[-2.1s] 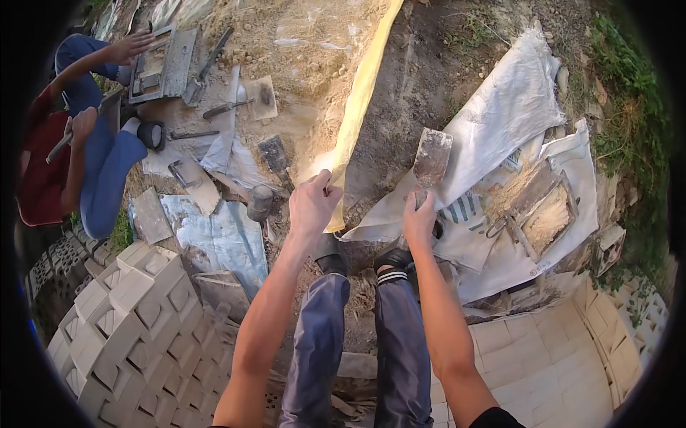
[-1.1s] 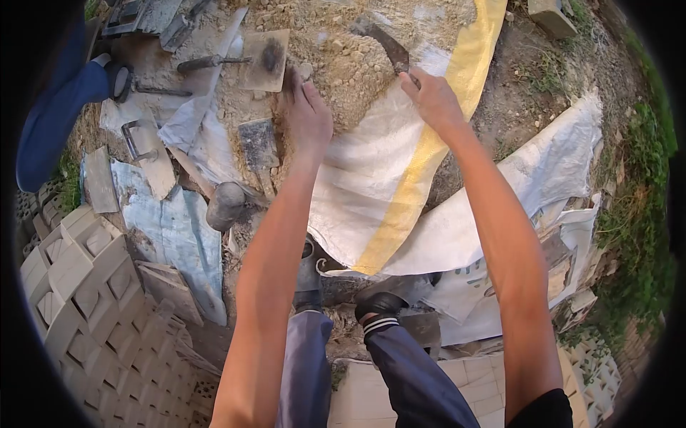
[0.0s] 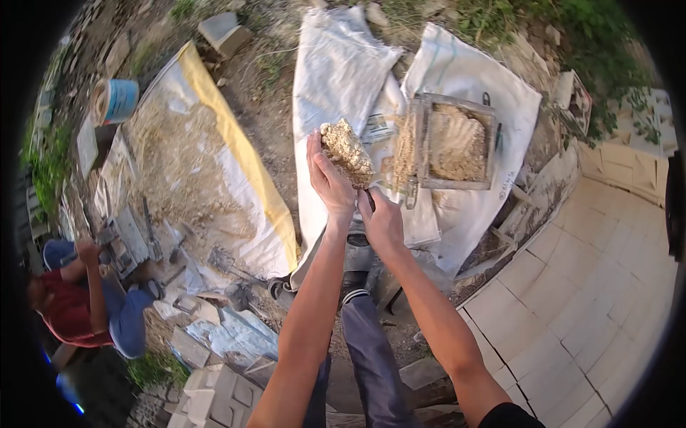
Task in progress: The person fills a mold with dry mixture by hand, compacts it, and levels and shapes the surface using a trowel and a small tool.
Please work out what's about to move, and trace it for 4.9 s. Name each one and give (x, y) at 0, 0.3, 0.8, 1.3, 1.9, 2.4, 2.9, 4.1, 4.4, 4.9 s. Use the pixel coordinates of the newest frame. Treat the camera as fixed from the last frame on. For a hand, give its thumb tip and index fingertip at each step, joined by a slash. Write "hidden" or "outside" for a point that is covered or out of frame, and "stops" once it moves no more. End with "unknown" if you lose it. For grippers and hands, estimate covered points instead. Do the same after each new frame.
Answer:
wide flat metal trowel: (356, 171) (447, 162) (479, 167) (256, 200) (213, 118) (220, 157) (264, 217) (484, 173) (490, 176) (497, 185)
left hand: (317, 154)/(317, 133) (446, 131)/(444, 119) (441, 141)/(441, 129) (251, 256)/(245, 254) (197, 203)/(186, 203) (203, 218)/(194, 213) (232, 239)/(227, 231) (470, 146)/(458, 118) (484, 148)/(481, 120) (491, 140)/(491, 114)
right hand: (360, 194)/(367, 200) (454, 181)/(453, 190) (475, 180)/(485, 179) (262, 226)/(270, 213) (210, 145)/(213, 133) (214, 178)/(224, 170) (258, 230)/(267, 222) (482, 182)/(481, 187) (490, 193)/(494, 195) (500, 200)/(496, 206)

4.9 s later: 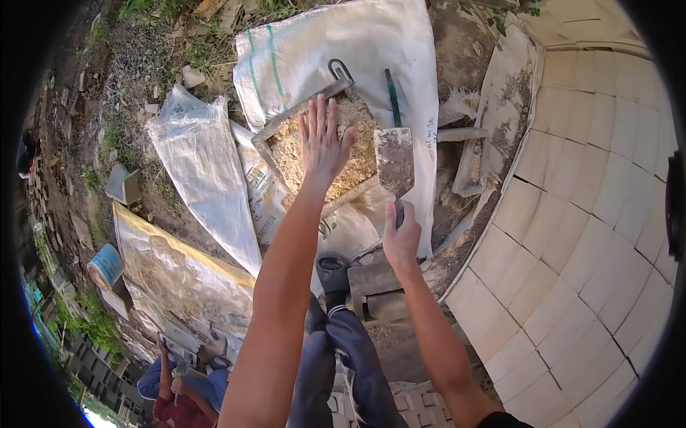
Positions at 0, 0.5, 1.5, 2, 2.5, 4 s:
wide flat metal trowel: (396, 169) (352, 150) (375, 77) stops
small green-handled tamping tool: (393, 102) (393, 102) (393, 102) (398, 128) (388, 104) (369, 177)
left hand: (351, 128)/(331, 99) (318, 119)/(303, 96) (308, 87)/(309, 96) (332, 72)/(330, 84) (311, 77)/(308, 74) (334, 178)/(306, 158)
right hand: (390, 204)/(397, 204) (356, 170)/(367, 179) (396, 89)/(400, 85) (395, 124)/(389, 121) (405, 124)/(396, 122) (368, 162)/(367, 163)

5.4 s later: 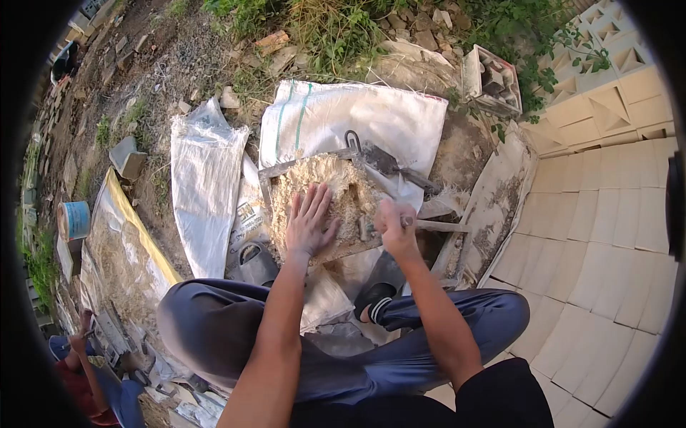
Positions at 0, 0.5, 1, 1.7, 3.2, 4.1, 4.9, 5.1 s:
small green-handled tamping tool: (375, 224) (366, 181) (358, 164) (355, 161) (388, 217) (373, 222) (363, 176) (357, 165)
right hand: (393, 199)/(396, 228) (380, 156)/(385, 189) (385, 129)/(391, 161) (364, 132)/(368, 158) (403, 192)/(404, 221) (390, 199)/(394, 227) (384, 148)/(386, 177) (376, 137)/(381, 167)

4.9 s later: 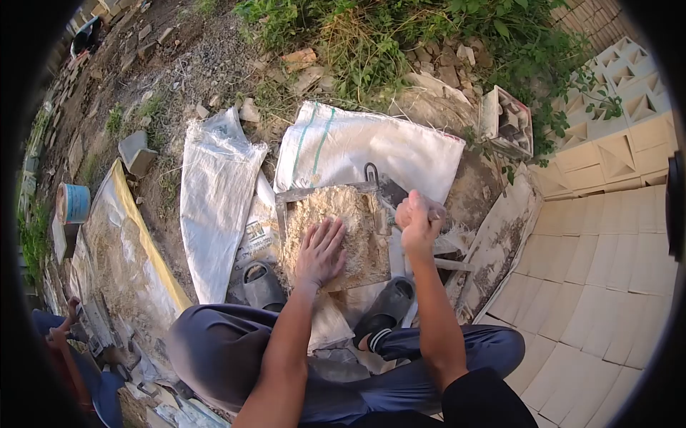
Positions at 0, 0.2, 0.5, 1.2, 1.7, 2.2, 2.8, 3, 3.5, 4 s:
small green-handled tamping tool: (390, 219) (386, 209) (384, 206) (389, 248) (386, 265) (385, 220) (389, 199) (364, 198) (354, 200) (327, 202)
right hand: (412, 193)/(410, 221) (406, 181)/(407, 211) (394, 167)/(403, 195) (403, 224)/(400, 249) (399, 254)/(398, 276) (399, 196)/(400, 221) (425, 160)/(418, 198) (379, 159)/(381, 188) (367, 162)/(373, 188) (344, 173)/(352, 199)

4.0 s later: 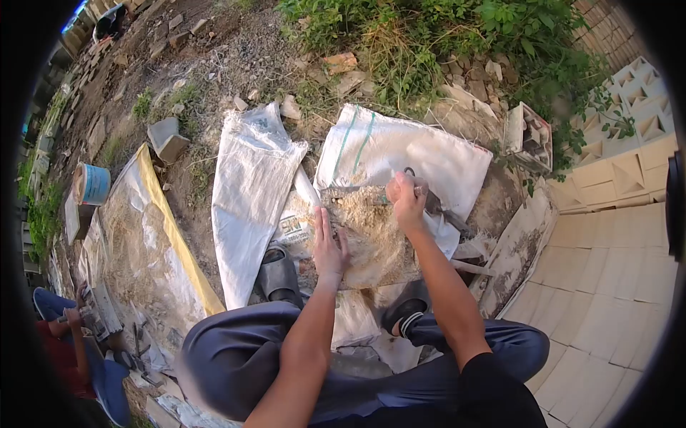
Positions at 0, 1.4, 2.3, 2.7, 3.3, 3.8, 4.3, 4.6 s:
small green-handled tamping tool: (382, 199) (400, 197) (392, 203) (366, 202) (341, 213) (334, 224) (341, 238) (334, 249)
left hand: (341, 229)/(323, 208) (330, 228)/(320, 210) (331, 231)/(321, 213) (327, 230)/(319, 211) (321, 234)/(327, 241) (321, 232)/(327, 239) (325, 225)/(325, 239) (328, 218)/(325, 224)
right hand: (399, 173)/(404, 197) (429, 172)/(430, 196) (416, 182)/(414, 205) (380, 169)/(385, 194) (366, 177)/(372, 206) (340, 207)/(355, 226) (382, 188)/(373, 221) (365, 209)/(358, 237)

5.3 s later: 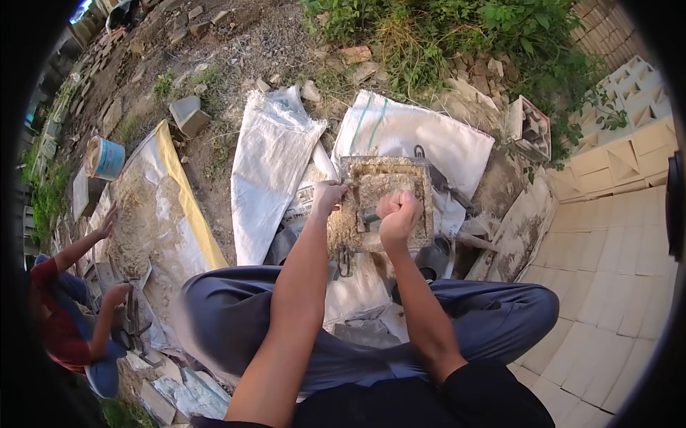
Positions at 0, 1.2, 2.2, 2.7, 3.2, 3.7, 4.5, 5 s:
small green-handled tamping tool: (370, 218) (379, 212) (383, 221) (397, 240) (392, 241) (434, 239) (436, 233) (448, 234)
right hand: (407, 189)/(398, 212) (413, 170)/(402, 197) (403, 182)/(403, 209) (431, 205)/(429, 236) (414, 228)/(417, 250) (462, 222)/(462, 246) (456, 220)/(454, 236) (474, 209)/(468, 231)

